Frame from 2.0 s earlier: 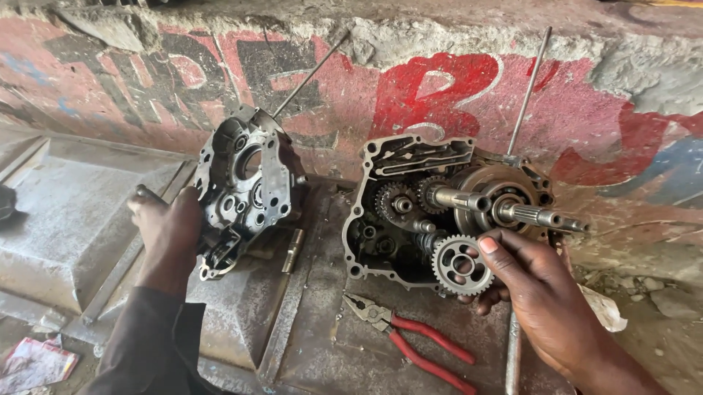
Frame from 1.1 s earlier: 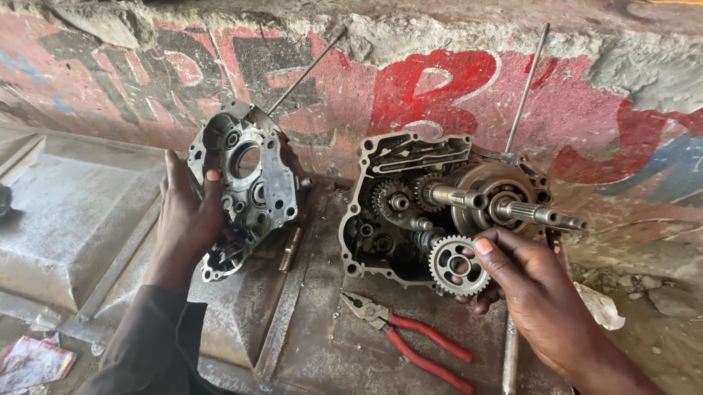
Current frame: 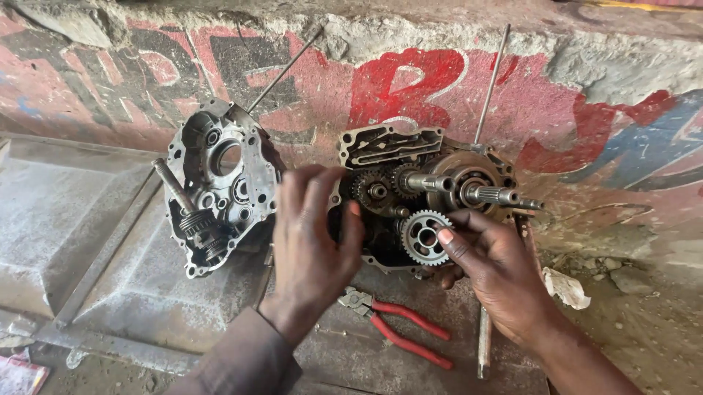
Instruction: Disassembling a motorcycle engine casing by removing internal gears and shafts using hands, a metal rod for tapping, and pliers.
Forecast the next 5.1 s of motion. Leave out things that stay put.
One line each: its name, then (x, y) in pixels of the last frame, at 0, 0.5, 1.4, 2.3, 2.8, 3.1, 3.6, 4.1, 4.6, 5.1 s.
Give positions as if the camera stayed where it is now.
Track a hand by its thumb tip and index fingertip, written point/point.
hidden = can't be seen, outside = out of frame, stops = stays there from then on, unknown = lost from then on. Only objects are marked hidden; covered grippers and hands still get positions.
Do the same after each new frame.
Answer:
large steel gear with slotted holes: (427, 237) (395, 226) (379, 191) stops
left hand: (351, 204)/(338, 169) (383, 213)/(383, 211) (371, 194)/(360, 191) (369, 192)/(360, 183) (366, 192)/(359, 176) (367, 194)/(357, 170) (390, 211)/(368, 162) stops
right hand: (440, 236)/(431, 230) (404, 246)/(395, 218) (417, 252)/(404, 229) (415, 254)/(404, 236) (415, 254)/(402, 236) (415, 254)/(402, 237) (414, 255)/(401, 237) (414, 256)/(402, 236) (420, 195)/(421, 166) (421, 189)/(415, 171)

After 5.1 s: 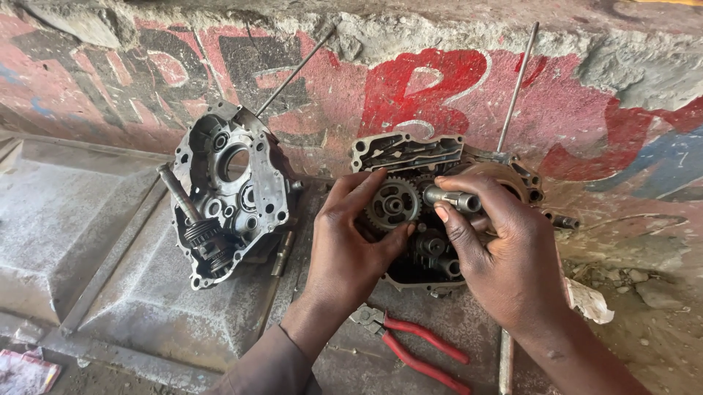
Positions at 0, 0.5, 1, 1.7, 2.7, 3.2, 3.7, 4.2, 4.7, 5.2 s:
large steel gear with slotted holes: (393, 204) (394, 206) (399, 227) (424, 260) (429, 260) (430, 260) (429, 260) (430, 258) (433, 254) (433, 252)
left hand: (409, 227)/(383, 169) (405, 225)/(385, 171) (387, 218)/(396, 191) (387, 218)/(394, 189) (387, 219)/(396, 195) (387, 218)/(395, 192) (390, 216)/(395, 193) (391, 218)/(393, 191) (390, 214)/(394, 193) (396, 220)/(395, 196)
right hand: (444, 207)/(438, 186) (445, 206)/(440, 185) (455, 233)/(471, 212) (435, 255)/(432, 264) (437, 254)/(433, 265) (438, 254)/(434, 263) (439, 254)/(434, 264) (441, 253)/(435, 262) (448, 247)/(436, 257) (450, 246)/(438, 251)

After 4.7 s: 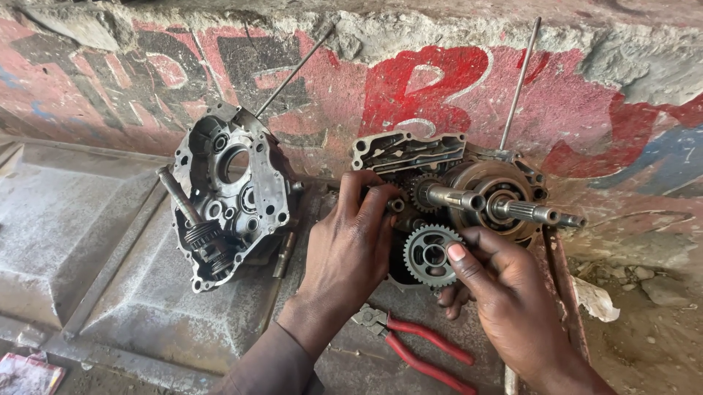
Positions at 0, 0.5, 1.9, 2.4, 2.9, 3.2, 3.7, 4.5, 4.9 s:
large steel gear with slotted holes: (435, 256) (435, 254) (470, 250) (450, 248) (448, 253) (451, 253) (446, 257) stops
small metal bushing ring: hidden (397, 205) (438, 272) (440, 259) (448, 255) (447, 257) (444, 259) stops
left hand: (391, 216)/(394, 194) (396, 221)/(396, 197) (443, 285)/(450, 262) (446, 273)/(443, 243) (452, 271)/(447, 236) (454, 277)/(455, 235) (444, 267)/(423, 242) (442, 264)/(425, 235) (437, 265)/(421, 237)
right hand: (450, 249)/(438, 258) (453, 247)/(441, 252) (479, 238)/(476, 250) (462, 249)/(456, 250) (456, 258)/(449, 242) (459, 258)/(456, 237) (447, 261)/(443, 251) (449, 266)/(441, 235) (444, 269)/(437, 243)

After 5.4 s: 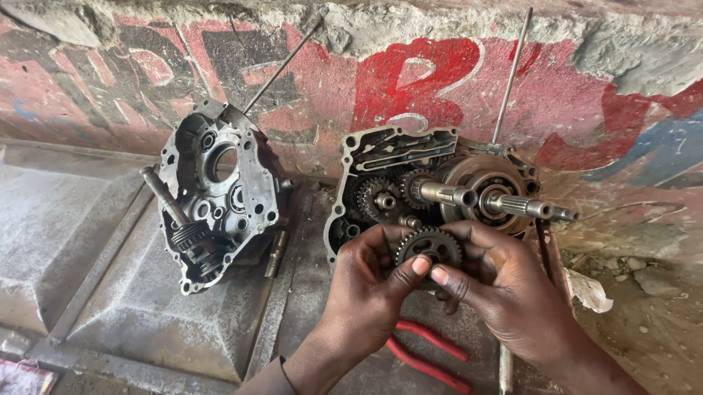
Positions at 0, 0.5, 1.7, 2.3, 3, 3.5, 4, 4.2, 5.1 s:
large steel gear with slotted holes: (428, 258) (432, 259) (414, 234) (389, 200) stops
left hand: (431, 261)/(420, 246) (432, 260)/(424, 245) (413, 244)/(402, 217) (384, 203)/(373, 185) (389, 200)/(372, 191) (388, 197)/(371, 190) (391, 197)/(371, 188) (390, 197)/(369, 188) (390, 198)/(374, 177)
right hand: (432, 273)/(426, 240) (429, 274)/(427, 246) (441, 256)/(428, 228) (438, 256)/(426, 238) (434, 258)/(422, 237) (429, 260)/(418, 239) (429, 261)/(418, 239) (434, 256)/(424, 231) (447, 201)/(454, 180)

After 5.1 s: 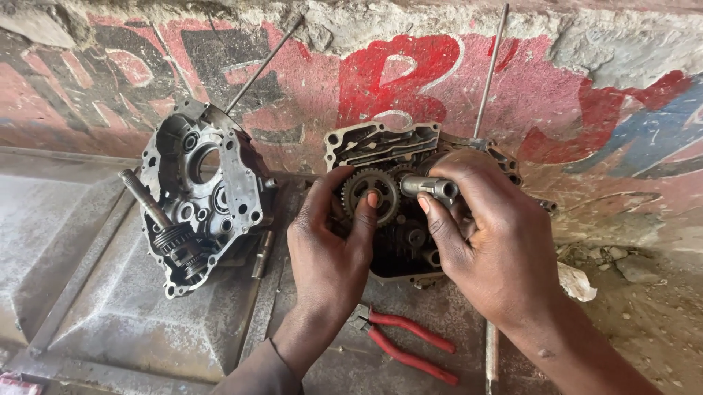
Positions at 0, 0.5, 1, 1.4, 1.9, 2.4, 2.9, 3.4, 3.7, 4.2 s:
left hand: (370, 195)/(354, 174) (357, 196)/(354, 168) (359, 196)/(352, 167) (358, 197)/(354, 173) (358, 198)/(353, 172) (358, 199)/(355, 164) (394, 221)/(374, 164) (394, 221)/(372, 163) (395, 221)/(372, 161) (388, 214)/(368, 162)

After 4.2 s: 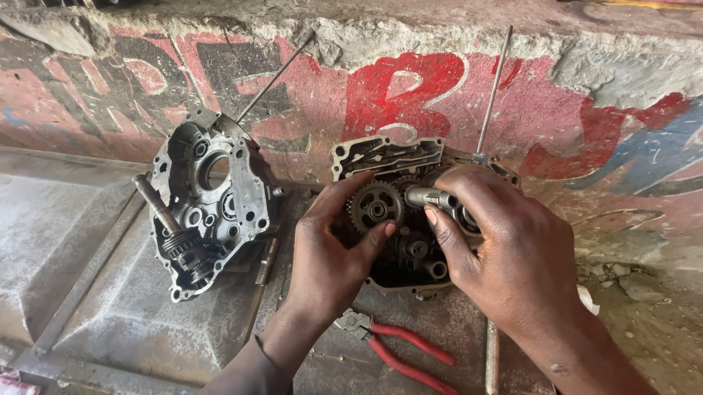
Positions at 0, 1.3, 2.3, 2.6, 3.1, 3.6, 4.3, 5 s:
large steel gear with slotted holes: (376, 210) (334, 210) (340, 215) (337, 216) (338, 220) (352, 258) hidden hidden
red-handled pliers: (380, 335) (380, 335) (380, 335) (380, 335) (381, 335) (383, 338) (455, 286) (452, 264)
left hand: (392, 226)/(374, 174) (332, 205)/(321, 179) (335, 210)/(328, 185) (333, 210)/(326, 185) (334, 216)/(332, 192) (369, 256)/(365, 237) (379, 269)/(402, 242) (420, 261)/(415, 247)
right hand: (434, 211)/(437, 188) (424, 201)/(438, 183) (424, 201)/(444, 184) (429, 217)/(456, 194) (389, 373)/(397, 318) (409, 370)/(396, 323) (473, 314)/(458, 275) (525, 259)/(498, 243)

